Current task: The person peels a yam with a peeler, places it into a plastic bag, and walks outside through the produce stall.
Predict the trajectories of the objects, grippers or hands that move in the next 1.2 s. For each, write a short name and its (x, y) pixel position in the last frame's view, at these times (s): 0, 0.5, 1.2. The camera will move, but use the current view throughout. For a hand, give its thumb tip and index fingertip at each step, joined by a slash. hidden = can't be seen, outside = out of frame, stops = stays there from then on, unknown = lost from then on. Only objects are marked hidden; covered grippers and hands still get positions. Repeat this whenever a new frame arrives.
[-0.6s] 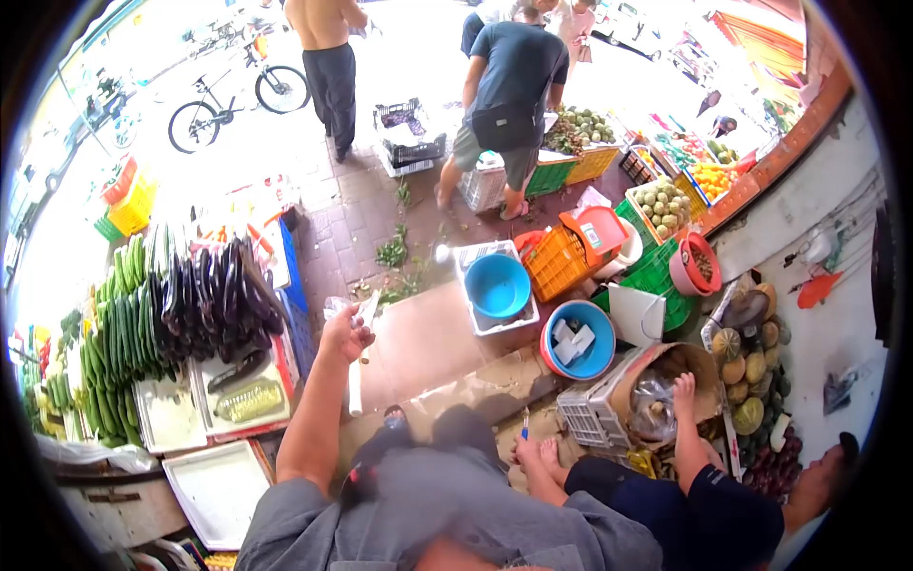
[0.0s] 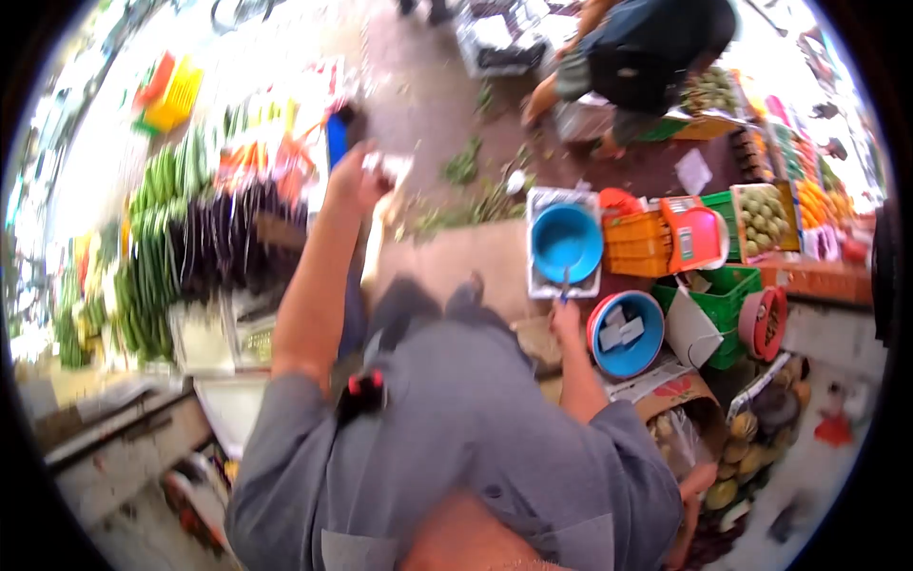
peeled yam in a clear plastic bag: (378, 233) (412, 122) outside
blue-handled peeler: (564, 288) (558, 266) (557, 169)
left hand: (369, 146)/(380, 157) (395, 54)/(397, 65) outside
right hand: (556, 297)/(554, 309) (546, 273)/(545, 282) (547, 171)/(546, 178)

